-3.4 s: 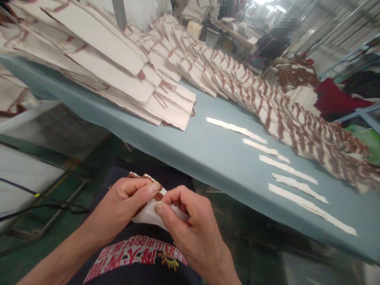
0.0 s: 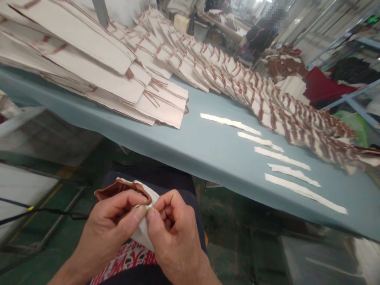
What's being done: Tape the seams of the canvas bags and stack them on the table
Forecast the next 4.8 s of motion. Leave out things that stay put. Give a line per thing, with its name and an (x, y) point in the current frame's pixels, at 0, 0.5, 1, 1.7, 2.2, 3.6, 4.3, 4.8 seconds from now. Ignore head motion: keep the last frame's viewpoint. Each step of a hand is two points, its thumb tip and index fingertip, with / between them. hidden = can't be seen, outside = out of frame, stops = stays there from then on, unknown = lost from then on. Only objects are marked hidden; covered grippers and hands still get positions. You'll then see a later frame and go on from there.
cream canvas bag with brown lining: (138, 212) (139, 220) (145, 230) (151, 229) (152, 231) (151, 234) (152, 233) (152, 230)
left hand: (147, 206)/(145, 214) (150, 209)/(148, 219) (143, 212)/(137, 232) (139, 212)/(128, 234) (146, 208)/(126, 233) (146, 218)/(125, 237) (145, 215)/(122, 235) (143, 202)/(129, 222)
right hand: (146, 210)/(152, 218) (149, 210)/(151, 208) (148, 215)/(139, 210) (152, 206)/(155, 217) (156, 199)/(160, 215) (152, 209)/(153, 215) (145, 213)/(156, 217) (148, 198)/(154, 206)

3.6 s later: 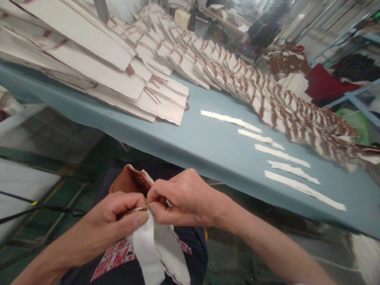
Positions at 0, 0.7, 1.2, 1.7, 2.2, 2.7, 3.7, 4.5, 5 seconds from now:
cream canvas bag with brown lining: (152, 226) (154, 225) (154, 222) (151, 223) (151, 224) (151, 224) (155, 215) (156, 221) (150, 223)
left hand: (147, 211)/(127, 229) (147, 208)/(124, 226) (145, 195)/(131, 214) (132, 189)/(135, 219) (145, 206)/(133, 228) (142, 208)/(139, 225) (140, 207)/(152, 210) (141, 214)/(155, 213) (139, 209)/(142, 222)
right hand: (153, 202)/(154, 208) (146, 205)/(157, 209) (150, 191)/(155, 199) (139, 206)/(158, 210) (152, 213)/(158, 218) (155, 208)/(156, 214) (149, 202)/(168, 217) (158, 207)/(168, 222) (143, 209)/(170, 222)

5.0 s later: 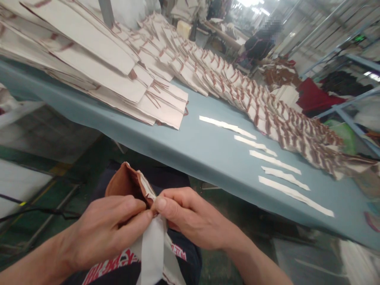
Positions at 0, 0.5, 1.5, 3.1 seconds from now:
cream canvas bag with brown lining: (148, 223) (150, 224) (148, 225) (133, 201)
right hand: (143, 208)/(168, 223) (144, 227)/(167, 221) (156, 213)/(163, 218) (141, 218)/(149, 213)

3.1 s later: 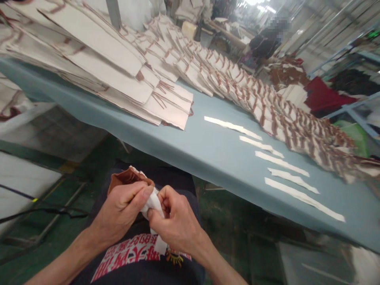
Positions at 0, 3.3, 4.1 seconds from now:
cream canvas bag with brown lining: (141, 199) (176, 211) (173, 222)
left hand: (150, 187)/(143, 211) (138, 190)/(155, 180) (173, 189)/(173, 201)
right hand: (149, 216)/(157, 211) (204, 197)/(214, 212) (181, 197)/(194, 200)

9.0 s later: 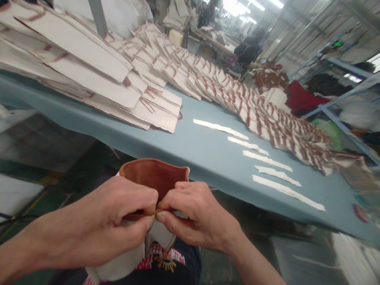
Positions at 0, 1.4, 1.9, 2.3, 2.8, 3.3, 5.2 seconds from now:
cream canvas bag with brown lining: (145, 222) (169, 222) (158, 218) (155, 217) (156, 219) (156, 220) (161, 228)
left hand: (142, 210)/(131, 229) (157, 209)/(156, 214) (150, 200)/(146, 213) (152, 200)/(148, 214) (148, 196)/(138, 211) (145, 199)/(136, 211) (151, 196)/(140, 209)
right hand: (155, 213)/(162, 224) (152, 220)/(172, 217) (163, 206)/(169, 218) (161, 200)/(164, 210) (159, 202)/(167, 212) (160, 204)/(168, 210) (168, 195)/(170, 210)

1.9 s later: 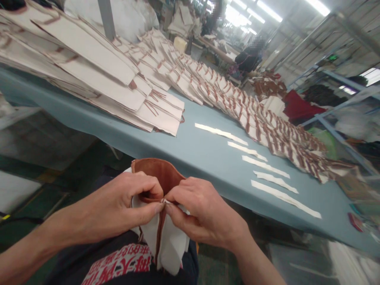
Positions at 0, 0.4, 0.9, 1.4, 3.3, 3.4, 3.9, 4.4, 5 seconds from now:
cream canvas bag with brown lining: (160, 219) (157, 217) (158, 219) (159, 220) (164, 228) (163, 226) (166, 223) (169, 223) (162, 215)
left hand: (153, 201)/(149, 213) (155, 200)/(151, 214) (151, 196)/(141, 211) (148, 199)/(139, 211) (155, 196)/(143, 209) (155, 198)/(143, 211) (160, 199)/(151, 218) (158, 198)/(145, 220) (142, 169)/(132, 191)
right hand: (166, 206)/(172, 219) (164, 201)/(167, 210) (162, 202)/(169, 212) (162, 205)/(170, 211) (173, 195)/(173, 210) (172, 196)/(172, 210) (160, 204)/(179, 214) (180, 209)/(180, 221) (181, 200)/(191, 202)

